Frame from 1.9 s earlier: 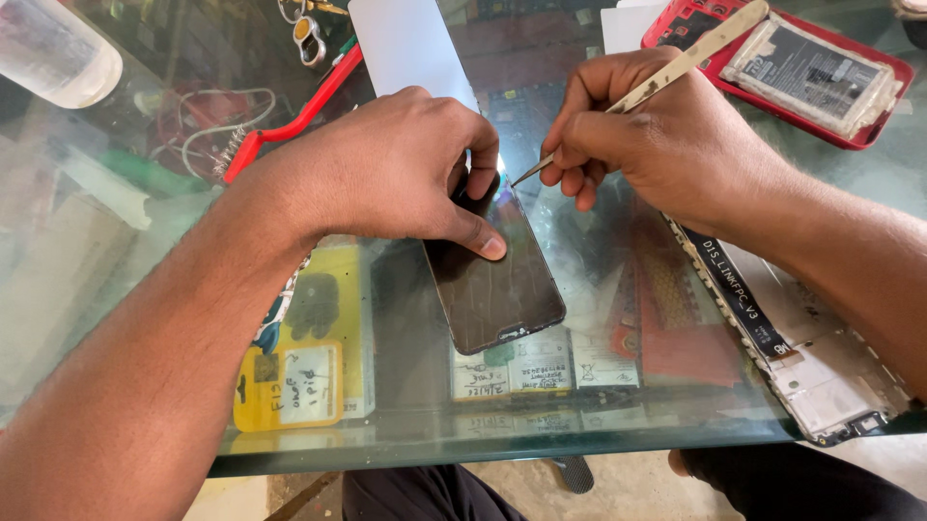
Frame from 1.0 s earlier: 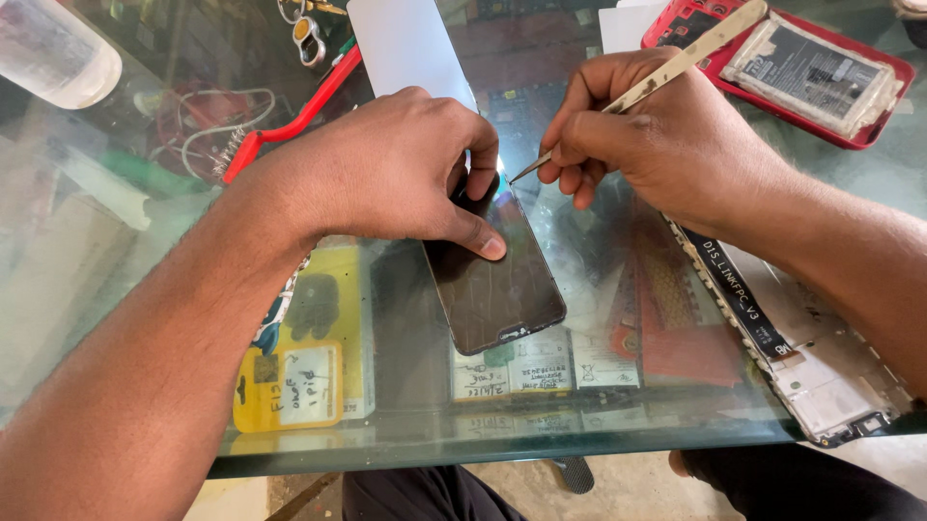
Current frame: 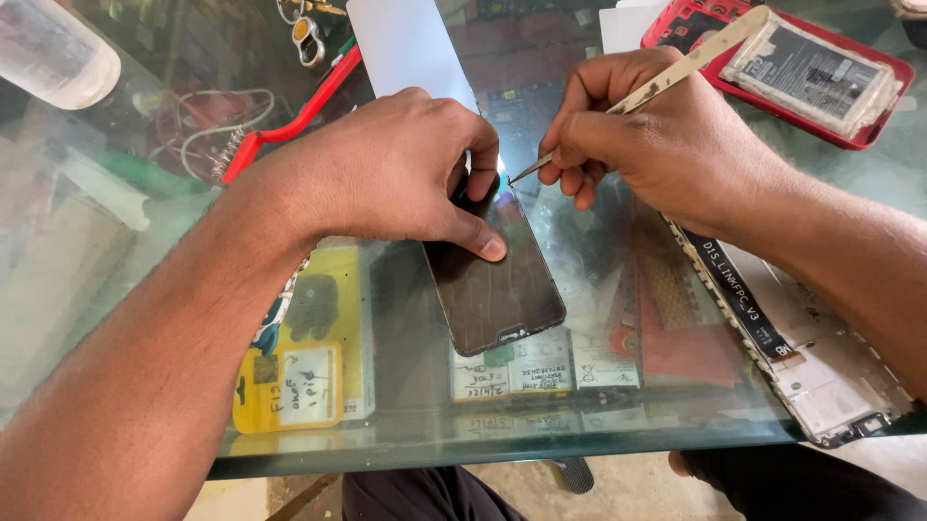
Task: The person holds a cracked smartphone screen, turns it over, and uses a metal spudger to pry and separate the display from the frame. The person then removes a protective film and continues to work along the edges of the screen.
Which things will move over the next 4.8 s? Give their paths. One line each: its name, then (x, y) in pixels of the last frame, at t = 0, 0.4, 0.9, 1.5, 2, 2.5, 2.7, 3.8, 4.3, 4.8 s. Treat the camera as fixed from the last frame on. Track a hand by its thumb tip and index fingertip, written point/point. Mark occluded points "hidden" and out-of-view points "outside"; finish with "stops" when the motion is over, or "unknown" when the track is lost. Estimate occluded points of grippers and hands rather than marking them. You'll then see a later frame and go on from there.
cracked black phone screen with attached white backlight sheet: (490, 265) (489, 265) (489, 265) (489, 264) (491, 265) (490, 265) (489, 265) (484, 264) (478, 253) (478, 250)
left hand: (488, 263)/(460, 203) (487, 260)/(460, 203) (487, 260)/(460, 203) (486, 261)/(458, 200) (486, 261)/(458, 203) (488, 263)/(460, 202) (487, 262)/(459, 201) (481, 263)/(462, 197) (492, 150)/(486, 136) (479, 166)/(464, 149)
right hand: (564, 136)/(561, 153) (565, 129)/(558, 150) (559, 126)/(556, 146) (556, 132)/(555, 144) (563, 133)/(560, 150) (560, 123)/(556, 134) (563, 122)/(559, 136) (557, 123)/(547, 127) (567, 116)/(555, 119) (575, 124)/(566, 142)

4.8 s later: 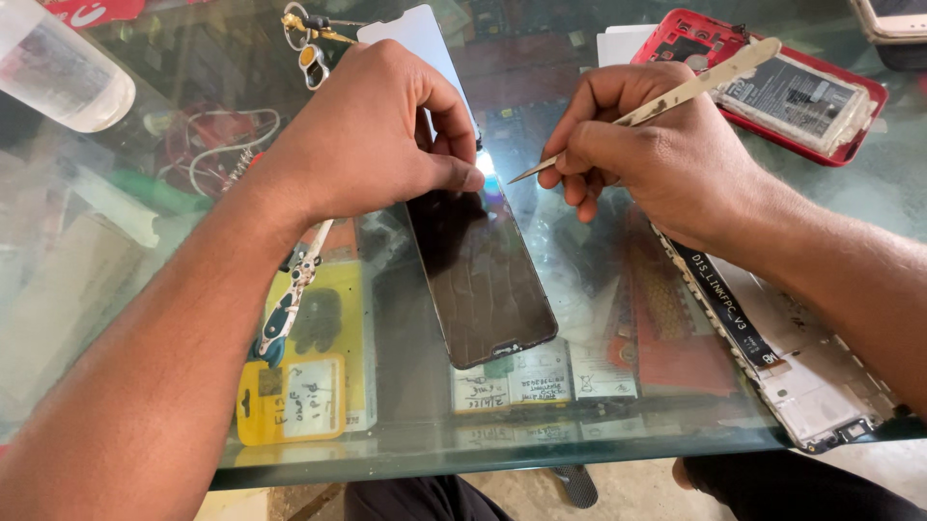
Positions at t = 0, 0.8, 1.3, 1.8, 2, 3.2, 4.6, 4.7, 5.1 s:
metal tweezer-like spudger: (645, 113) (625, 126) (628, 123) (624, 125) (626, 123) (625, 123) (630, 128) (628, 127) (623, 121)
left hand: (477, 183)/(462, 167) (461, 215)/(471, 177) stops
right hand: (569, 142)/(560, 159) (549, 160)/(546, 176) (556, 156)/(550, 173) (550, 163)/(551, 181) (554, 156)/(549, 174) (555, 155)/(552, 176) (560, 168)/(560, 195) (556, 171)/(563, 199) (562, 167)/(565, 192)

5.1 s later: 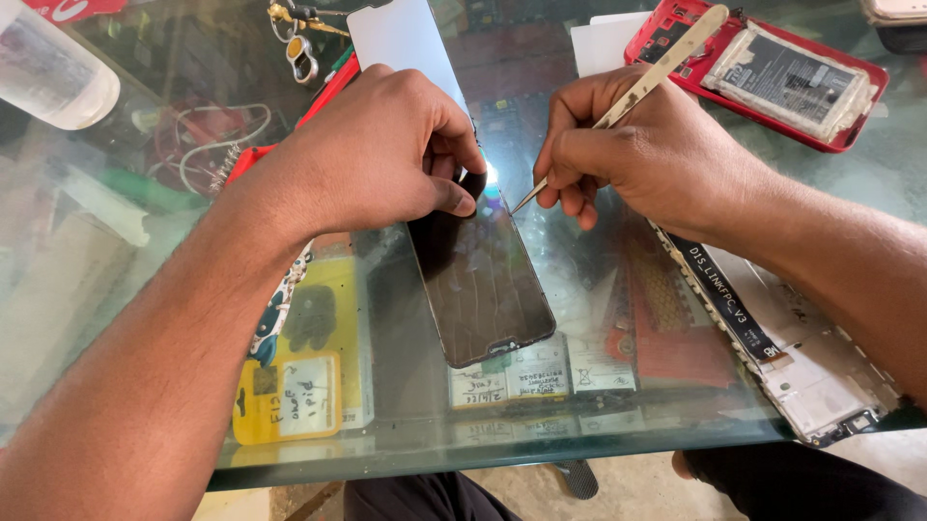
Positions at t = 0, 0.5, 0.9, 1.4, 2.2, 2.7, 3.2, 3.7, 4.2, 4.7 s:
metal tweezer-like spudger: (620, 110) (623, 112) (625, 113) (622, 106) (631, 107) (671, 80) (601, 149) (639, 141) (644, 142) (631, 115)
left hand: (462, 210)/(469, 172) (462, 209)/(469, 171) (463, 211)/(469, 173) (461, 209)/(471, 173) (462, 210)/(473, 175) (459, 201)/(469, 166) (475, 247)/(459, 176) stops
right hand: (558, 158)/(561, 183) (556, 160)/(559, 185) (555, 160)/(559, 185) (557, 155)/(557, 182) (559, 153)/(555, 176) (579, 120)/(554, 132) (551, 189)/(550, 194) (543, 204)/(547, 206) (550, 210)/(549, 218) (546, 191)/(542, 202)

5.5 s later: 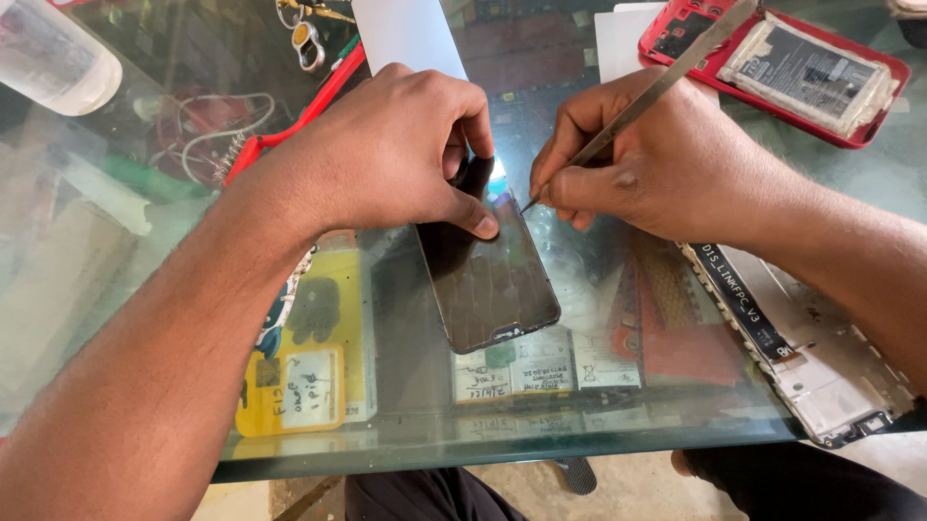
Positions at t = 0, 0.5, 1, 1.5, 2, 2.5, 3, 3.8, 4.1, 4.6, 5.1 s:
metal tweezer-like spudger: (640, 104) (631, 146) (638, 156) (629, 144) (805, 90) (747, 397) (688, 420) (631, 426) (606, 429) (619, 434) (612, 434)
left hand: (483, 238)/(467, 164) (482, 239)/(466, 166) (485, 240)/(469, 165) (485, 239)/(466, 165) (491, 227)/(475, 153) (493, 270)/(487, 141) (479, 274)/(508, 154) (475, 293)/(505, 158) stops
right hand: (553, 185)/(548, 191) (567, 247)/(559, 251) (573, 260)/(565, 264) (578, 255)/(580, 260) (675, 128)/(655, 103) (636, 316)/(648, 303) (609, 345)/(609, 319) (562, 350)/(581, 349) (550, 355)/(568, 348) (555, 354)/(582, 362) (545, 359)/(578, 362)

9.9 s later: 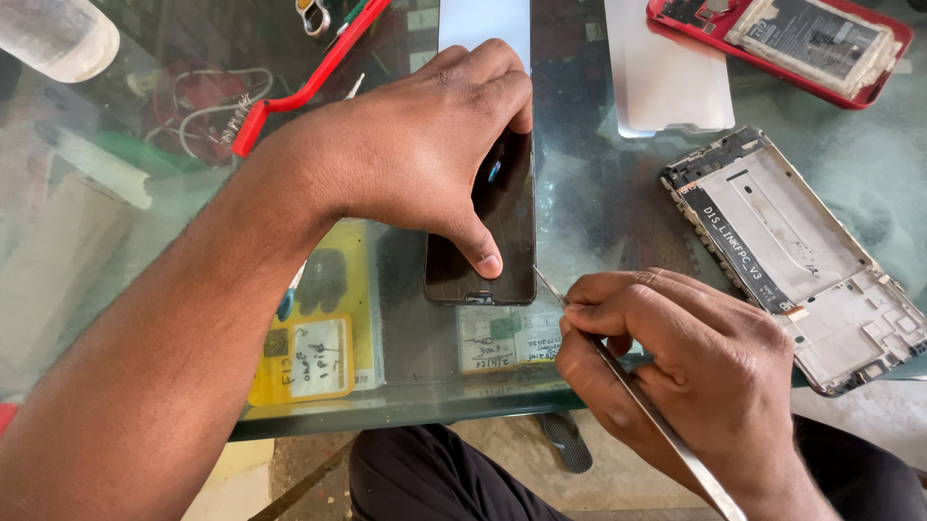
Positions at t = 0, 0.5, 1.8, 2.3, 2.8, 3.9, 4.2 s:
metal tweezer-like spudger: (636, 394) (652, 395) (668, 403) (654, 379) (658, 373) (724, 349) (706, 311)
left hand: (483, 272)/(513, 132) (482, 270)/(513, 129) (482, 270)/(514, 130) (481, 269)/(511, 130) (483, 267)/(512, 131) (480, 264)/(509, 132) (483, 257)/(510, 172)
right hand: (563, 324)/(597, 328) (572, 324)/(599, 319) (574, 345)/(599, 335) (581, 320)/(599, 314) (584, 315)/(596, 308) (618, 295)/(624, 286) (623, 266)/(625, 248)

